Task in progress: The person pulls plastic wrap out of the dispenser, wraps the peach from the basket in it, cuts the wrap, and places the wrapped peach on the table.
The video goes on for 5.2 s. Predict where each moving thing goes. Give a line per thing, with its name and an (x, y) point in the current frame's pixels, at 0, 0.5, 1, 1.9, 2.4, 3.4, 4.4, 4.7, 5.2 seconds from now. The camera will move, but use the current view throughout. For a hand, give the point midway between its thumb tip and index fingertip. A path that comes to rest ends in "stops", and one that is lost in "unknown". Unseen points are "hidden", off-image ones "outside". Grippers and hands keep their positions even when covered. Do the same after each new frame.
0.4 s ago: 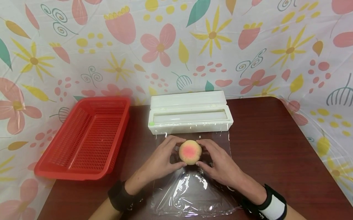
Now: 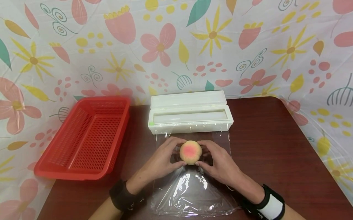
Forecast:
left hand: (191, 153) (192, 153) (192, 153) (192, 153) (193, 153) (193, 153) (191, 152) (188, 151) (182, 156)
right hand: (202, 153) (202, 153) (203, 153) (203, 152) (204, 152) (204, 153) (206, 153) (208, 153) (213, 162)

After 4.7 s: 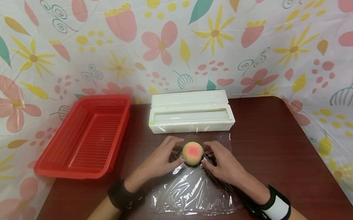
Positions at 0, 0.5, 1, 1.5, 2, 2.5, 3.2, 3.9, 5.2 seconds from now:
left hand: (189, 151) (183, 155) (179, 171) (178, 188) (175, 206) (171, 213) (168, 212) (166, 210) (163, 198)
right hand: (209, 153) (215, 162) (216, 175) (220, 191) (229, 204) (234, 207) (239, 211) (238, 209) (237, 196)

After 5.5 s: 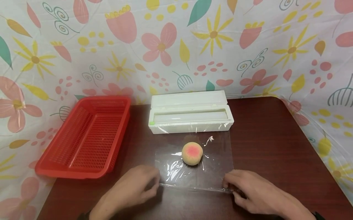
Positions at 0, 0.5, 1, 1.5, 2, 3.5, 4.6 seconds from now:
yellow-pink peach: (192, 153) (192, 153) (192, 153) (192, 153) (192, 153) (191, 150) (190, 146)
clear plastic wrap sheet: (194, 164) (193, 161) (193, 158) (193, 154) (193, 150) (192, 145) (191, 140)
left hand: (160, 187) (159, 179) (158, 169) (158, 158) (159, 148) (160, 131) (162, 124)
right hand: (235, 192) (235, 185) (236, 177) (236, 167) (237, 157) (234, 136) (231, 125)

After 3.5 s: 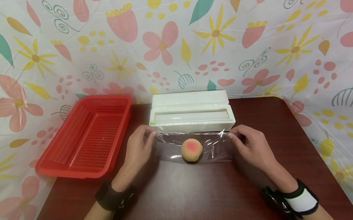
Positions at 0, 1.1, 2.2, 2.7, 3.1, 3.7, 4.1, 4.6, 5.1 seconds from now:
yellow-pink peach: (192, 150) (191, 146) (191, 142) (191, 140) stops
clear plastic wrap sheet: (192, 145) (192, 140) (193, 136) stops
left hand: (160, 131) (163, 124) (165, 119) stops
right hand: (235, 136) (232, 126) (232, 120) (231, 118) (231, 117) stops

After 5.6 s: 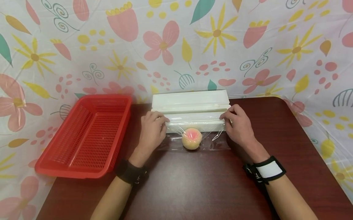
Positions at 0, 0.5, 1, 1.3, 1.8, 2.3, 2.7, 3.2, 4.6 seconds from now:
left hand: (171, 122) (179, 124) (190, 129) (195, 130) (197, 130) (197, 131) (197, 131) (193, 131) (184, 130)
right hand: (229, 118) (219, 120) (205, 127) (201, 129) (199, 128) (199, 129) (199, 129) (200, 129) (209, 129)

